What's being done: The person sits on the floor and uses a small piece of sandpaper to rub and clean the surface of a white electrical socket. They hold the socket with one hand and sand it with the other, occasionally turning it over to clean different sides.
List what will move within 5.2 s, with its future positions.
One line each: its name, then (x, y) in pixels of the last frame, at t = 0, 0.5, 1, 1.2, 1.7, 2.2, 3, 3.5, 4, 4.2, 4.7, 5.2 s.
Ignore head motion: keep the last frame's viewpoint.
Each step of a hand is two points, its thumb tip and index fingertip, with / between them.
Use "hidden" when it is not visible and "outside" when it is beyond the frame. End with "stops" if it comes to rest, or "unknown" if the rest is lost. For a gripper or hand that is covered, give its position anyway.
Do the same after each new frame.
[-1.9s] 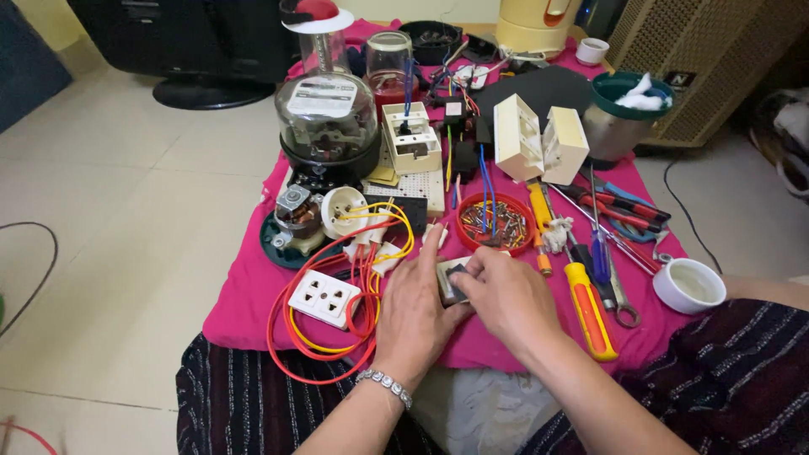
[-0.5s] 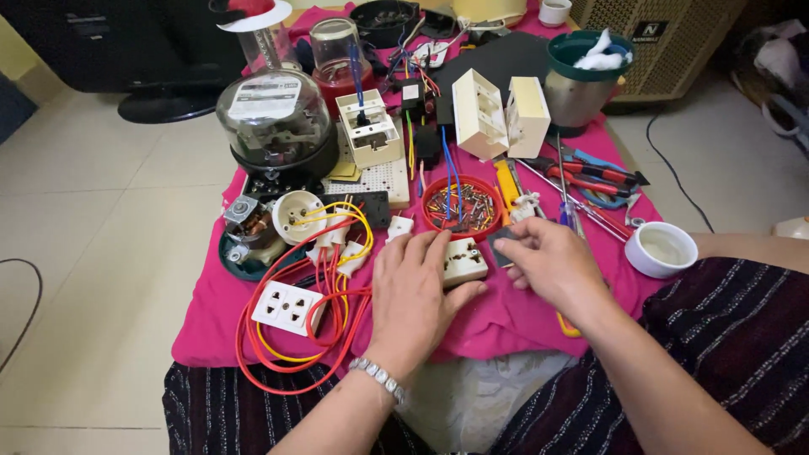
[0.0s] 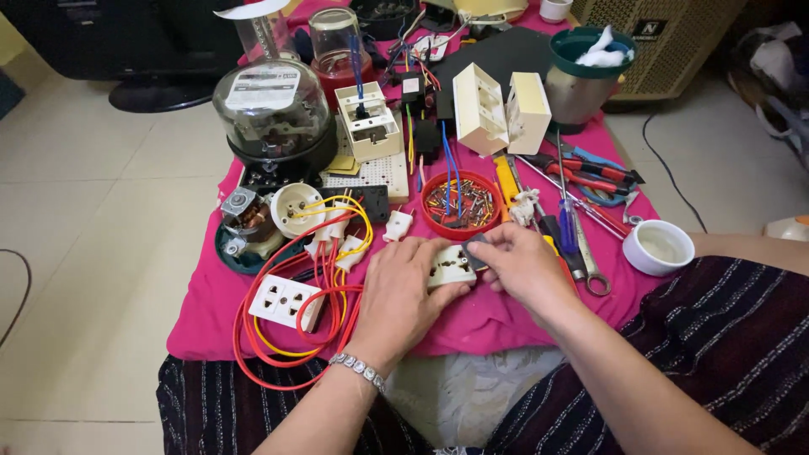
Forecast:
right hand: (474, 246)/(480, 245) (475, 261)/(480, 264) (472, 246)/(475, 250) (471, 256)/(475, 261) (465, 236)/(468, 239) (471, 254)/(473, 260) (476, 249)/(480, 245) (468, 245)/(473, 248) (470, 254)/(475, 256) (470, 247)/(473, 250) (469, 246)/(474, 250) (470, 255)/(475, 257)

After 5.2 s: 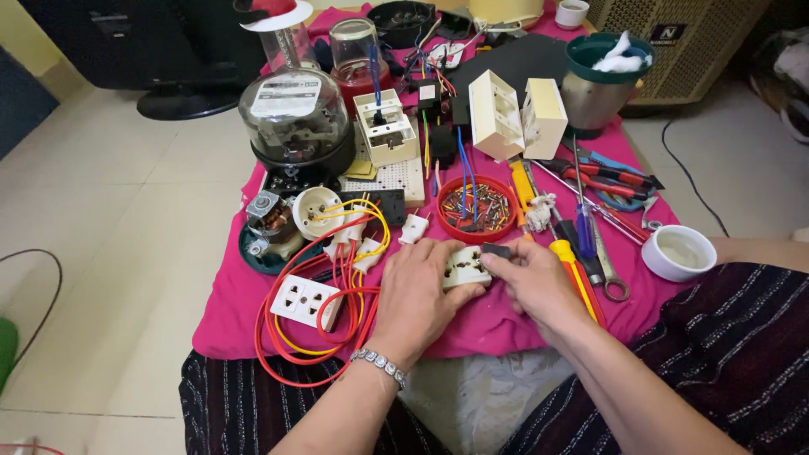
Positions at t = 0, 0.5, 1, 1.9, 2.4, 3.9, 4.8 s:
small dark sandpaper piece: (496, 253) (492, 240) (498, 252) (502, 244) (489, 236) stops
right hand: (487, 259)/(492, 261) (483, 247)/(488, 251) (488, 259)/(493, 262) (493, 250)/(497, 252) (484, 245)/(487, 247) stops

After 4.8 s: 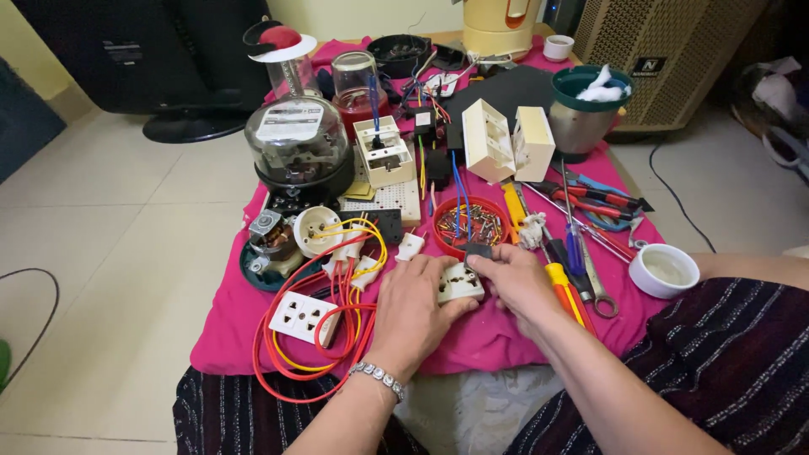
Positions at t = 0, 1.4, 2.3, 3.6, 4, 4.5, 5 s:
worn off-white electrical socket: (456, 283) (455, 282) (455, 281) (457, 282) (466, 263) (465, 273) (462, 272)
small dark sandpaper piece: (478, 253) (482, 259) (478, 251) (482, 252) (507, 227) (488, 234) (484, 227)
left hand: (473, 306)/(455, 264) (473, 303)/(450, 264) (473, 302)/(452, 261) (472, 309)/(454, 262) (491, 289)/(464, 235) (487, 299)/(468, 245) (483, 301)/(463, 246)
right hand: (472, 261)/(476, 266) (479, 265)/(479, 269) (476, 260)/(477, 266) (472, 260)/(482, 269) (489, 228)/(496, 234) (481, 248)/(487, 244) (473, 237)/(476, 231)

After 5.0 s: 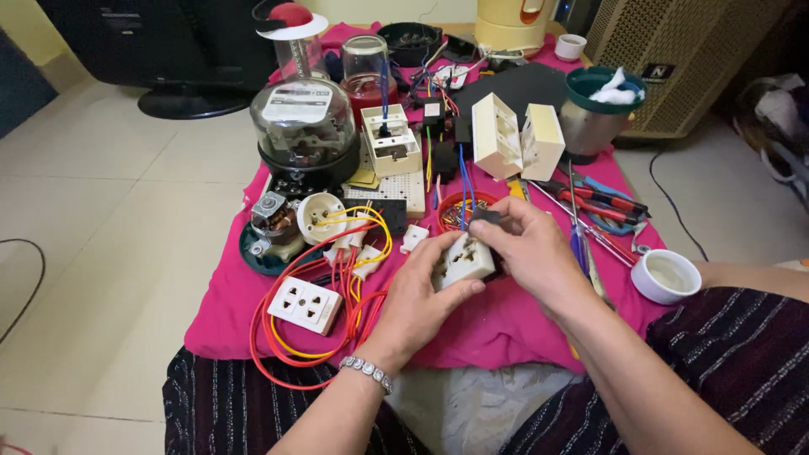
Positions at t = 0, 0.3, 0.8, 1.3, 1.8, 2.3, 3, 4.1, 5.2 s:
small dark sandpaper piece: (487, 217) (483, 223) (489, 218) (493, 218) (500, 225) (498, 222) (513, 218) (507, 247) (503, 240)
right hand: (475, 227)/(478, 222) (471, 236)/(475, 228) (476, 226)/(480, 220) (477, 231)/(485, 228) (485, 238)/(490, 237) (482, 235)/(489, 232) (492, 219)/(496, 221) (493, 254)/(503, 249) (492, 251)/(497, 250)

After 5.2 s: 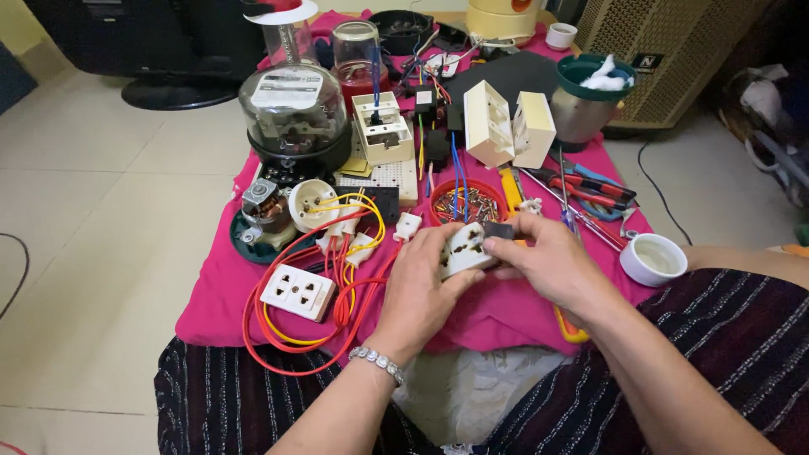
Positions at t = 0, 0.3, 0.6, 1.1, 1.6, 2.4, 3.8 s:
worn off-white electrical socket: (464, 252) (469, 256) (459, 265) (463, 261) (467, 269) stops
small dark sandpaper piece: (498, 233) (510, 225) (513, 232) (502, 238) (481, 245) (472, 235) (477, 232)
left hand: (480, 282)/(461, 227) (484, 285)/(466, 234) (477, 286)/(441, 235) (465, 292)/(446, 242) (477, 294)/(446, 261) stops
right hand: (487, 243)/(492, 242) (497, 230)/(504, 230) (504, 239)/(507, 240) (500, 243)/(508, 241) (484, 249)/(494, 254) (472, 239)/(484, 241) (478, 238)/(493, 249)

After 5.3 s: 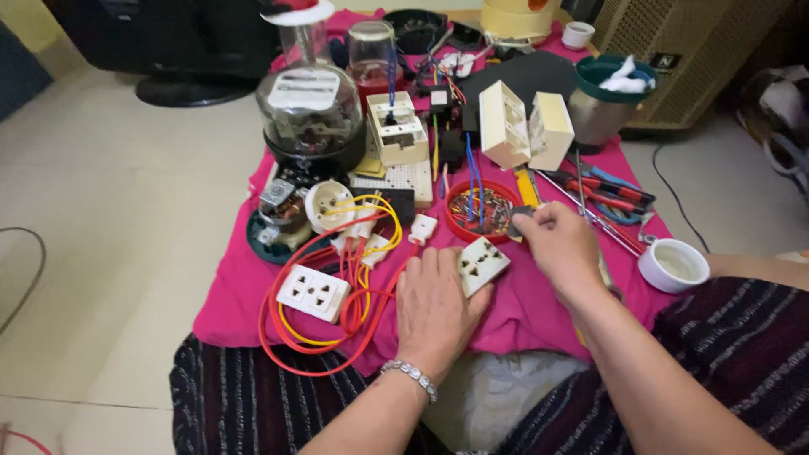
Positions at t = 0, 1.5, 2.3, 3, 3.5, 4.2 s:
small dark sandpaper piece: (520, 219) (504, 237) (504, 246) (488, 251) (488, 234) (482, 237)
right hand: (517, 222)/(529, 229) (501, 240)/(515, 253) (500, 251)/(513, 262) (487, 262)/(501, 264) (488, 246)/(502, 248) (485, 249)/(496, 249)

